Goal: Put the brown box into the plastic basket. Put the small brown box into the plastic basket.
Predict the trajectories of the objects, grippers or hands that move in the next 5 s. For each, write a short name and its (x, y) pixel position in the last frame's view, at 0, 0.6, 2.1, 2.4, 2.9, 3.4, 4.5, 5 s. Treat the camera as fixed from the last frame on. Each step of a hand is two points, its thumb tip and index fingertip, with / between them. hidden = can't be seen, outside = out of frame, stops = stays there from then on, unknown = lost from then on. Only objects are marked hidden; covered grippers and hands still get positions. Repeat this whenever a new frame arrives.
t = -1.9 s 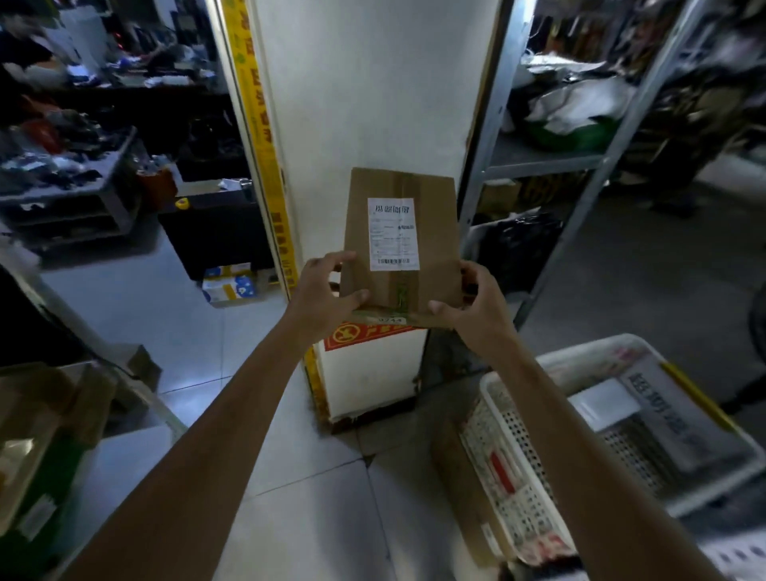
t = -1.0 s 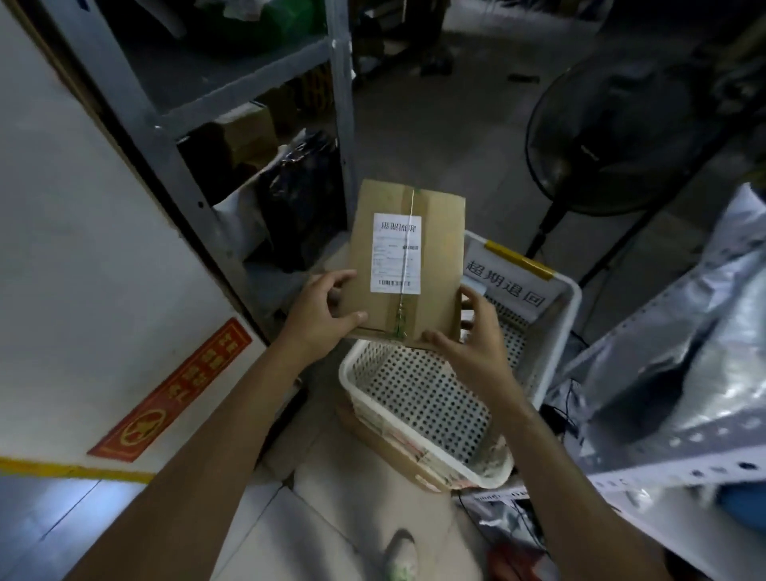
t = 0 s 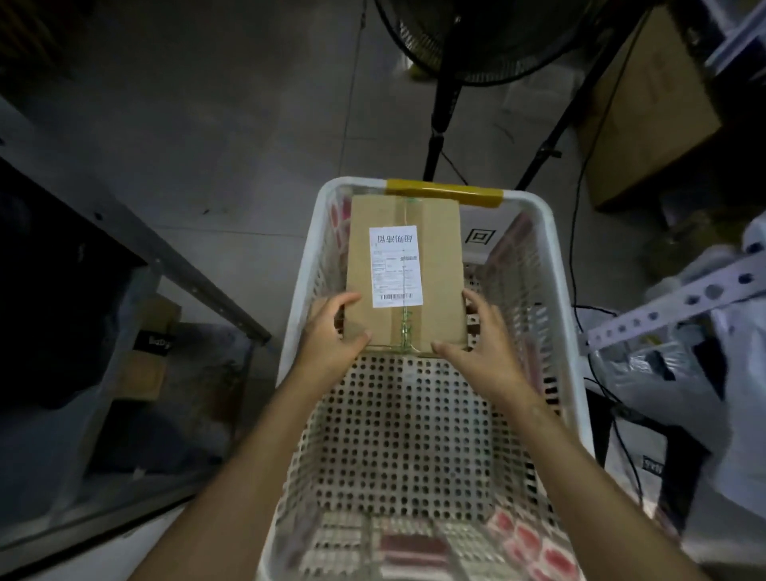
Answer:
flat brown box with white label: (406, 274) (394, 272) (380, 301) stops
left hand: (369, 332)/(360, 293) (360, 326)/(355, 289) (272, 247)/(263, 196) unknown
right hand: (436, 343)/(465, 285) (417, 329)/(430, 292) (424, 234)/(433, 177) unknown

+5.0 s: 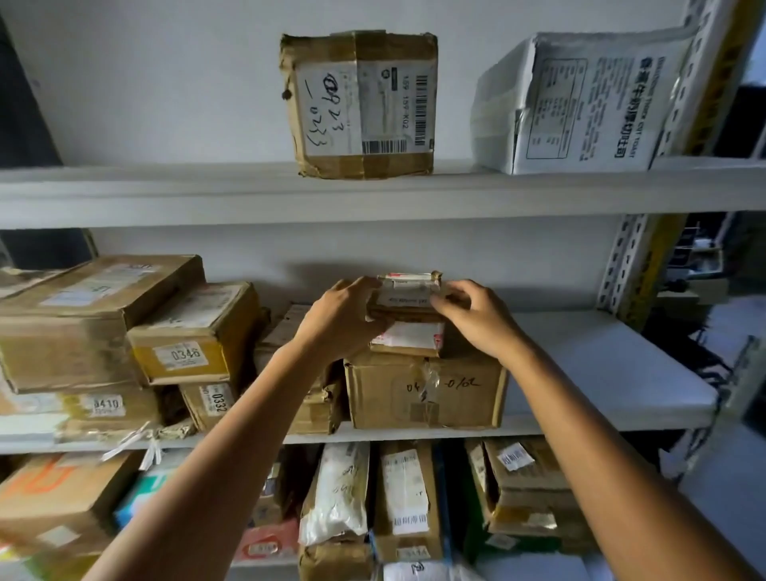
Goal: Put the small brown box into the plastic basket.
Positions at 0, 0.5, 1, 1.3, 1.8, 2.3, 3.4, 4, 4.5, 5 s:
small brown box with red-and-white tape: (407, 314) (404, 310) (413, 315) (407, 318) (420, 319) (668, 391) hidden hidden hidden hidden
left hand: (390, 318)/(380, 278) (390, 323)/(383, 281) (398, 335)/(383, 286) (394, 345)/(379, 299) (407, 347)/(393, 291) (632, 407)/(625, 342) outside unknown
right hand: (432, 294)/(437, 285) (417, 324)/(435, 282) (427, 336)/(447, 287) (420, 344)/(439, 293) (437, 351)/(458, 304) (681, 433)/(733, 377) unknown

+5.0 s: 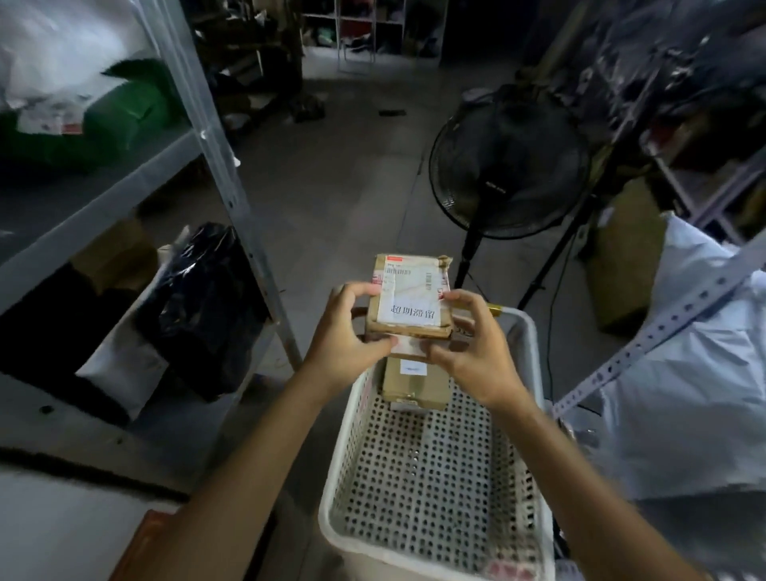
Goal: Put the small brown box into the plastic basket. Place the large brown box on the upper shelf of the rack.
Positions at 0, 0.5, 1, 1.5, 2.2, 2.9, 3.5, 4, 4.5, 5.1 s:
small brown box with red-and-white tape: (409, 302) (452, 324) (429, 325) (422, 320) (422, 325) (437, 307) hidden hidden hidden hidden
left hand: (393, 339)/(380, 292) (439, 351)/(435, 317) (422, 348)/(415, 320) (416, 343)/(408, 316) (411, 346)/(409, 323) (368, 261)/(357, 243) unknown
right hand: (420, 346)/(441, 298) (457, 356)/(471, 324) (433, 351)/(444, 325) (427, 344)/(436, 320) (429, 348)/(434, 327) (412, 258)/(418, 234) outside unknown

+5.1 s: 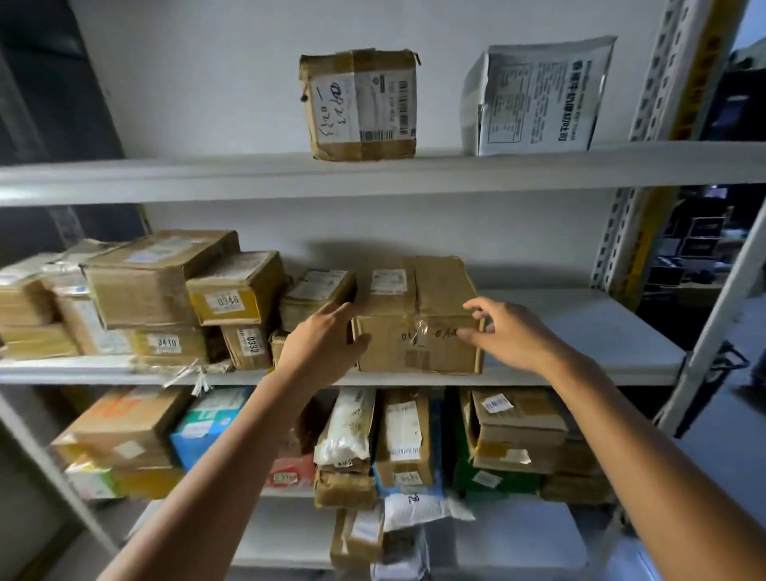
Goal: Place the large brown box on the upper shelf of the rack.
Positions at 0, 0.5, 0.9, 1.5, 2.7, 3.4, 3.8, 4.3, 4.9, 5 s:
large brown box with handwritten numbers: (418, 314) (418, 314) (423, 311) (440, 321) (438, 334) (431, 350) (429, 354) (482, 376) (537, 388) (527, 383)
left hand: (370, 331)/(365, 305) (381, 328)/(367, 301) (388, 335)/(380, 303) (401, 352)/(392, 307) (397, 363)/(390, 316) (381, 382)/(371, 333) (380, 389)/(372, 335) (416, 391)/(404, 329) (440, 397)/(422, 324) (434, 391)/(414, 319)
right hand: (457, 329)/(463, 302) (461, 308)/(471, 290) (456, 325)/(465, 296) (474, 339)/(487, 299) (476, 361)/(489, 321) (489, 395)/(505, 356) (482, 395)/(503, 358) (550, 409)/(575, 361) (631, 420)/(673, 350) (624, 417)/(670, 345)

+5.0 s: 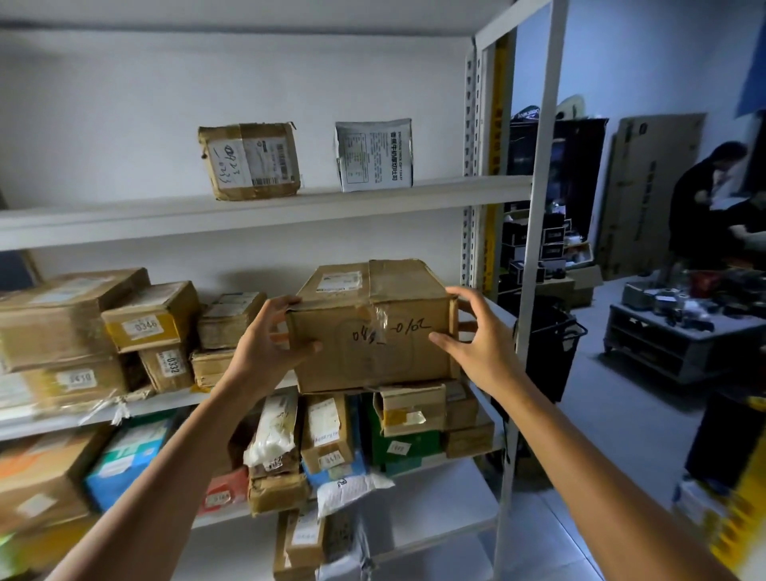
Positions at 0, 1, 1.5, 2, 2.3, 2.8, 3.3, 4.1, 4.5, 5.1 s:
large brown box with handwritten numbers: (372, 327) (319, 313) (312, 311) (311, 305) (315, 307) (350, 305) (370, 311) (460, 306) (526, 276) (524, 203)
left hand: (320, 349)/(301, 302) (260, 340)/(245, 289) (255, 337)/(240, 286) (255, 330)/(240, 281) (258, 329)/(244, 281) (298, 316)/(276, 265) (323, 315)/(301, 262) (398, 322)/(380, 269) (450, 290)/(432, 233) (452, 224)/(424, 168)
right hand: (431, 339)/(449, 293) (379, 322)/(405, 272) (371, 317)/(400, 267) (367, 313)/(391, 263) (373, 312)/(398, 264) (409, 314)/(428, 270) (433, 319)/(453, 278) (537, 325)/(563, 278) (612, 300)/(657, 237) (611, 222)/(654, 174)

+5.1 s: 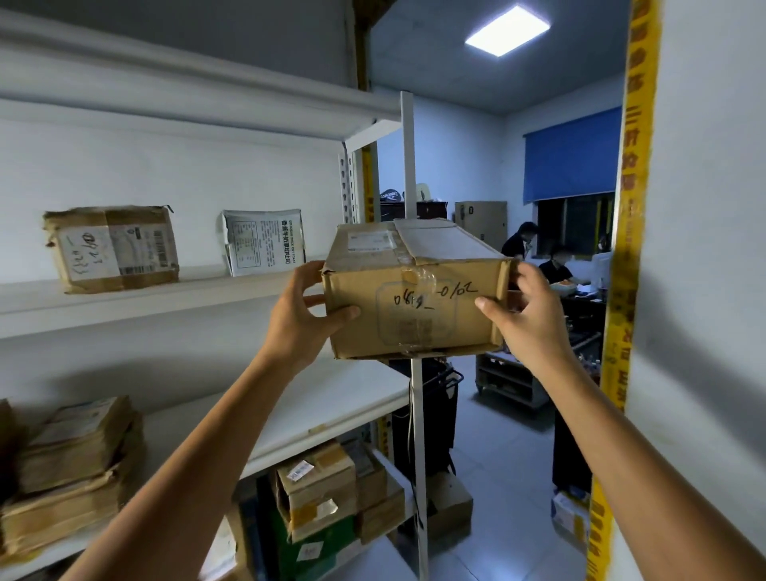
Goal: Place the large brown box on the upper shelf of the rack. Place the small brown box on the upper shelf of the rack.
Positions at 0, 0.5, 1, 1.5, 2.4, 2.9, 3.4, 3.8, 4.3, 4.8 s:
large brown box with handwritten numbers: (415, 291) (399, 267) (404, 242) (361, 248) (336, 246) (332, 245) (333, 233) (333, 233) (333, 233) hidden
left hand: (356, 309)/(326, 262) (366, 273)/(334, 233) (385, 232)/(350, 195) (338, 244)/(310, 210) (313, 241)/(289, 209) (309, 241)/(284, 210) (291, 288)/(280, 270) (244, 358)/(230, 337) (50, 477)/(31, 453) outside
right hand: (477, 301)/(497, 266) (467, 264)/(485, 238) (471, 236)/(492, 212) (423, 236)/(438, 212) (391, 230)/(404, 204) (384, 231)/(399, 204) (390, 276)/(397, 278) (330, 337)/(331, 321) (194, 410)/(195, 386) outside/(12, 431)

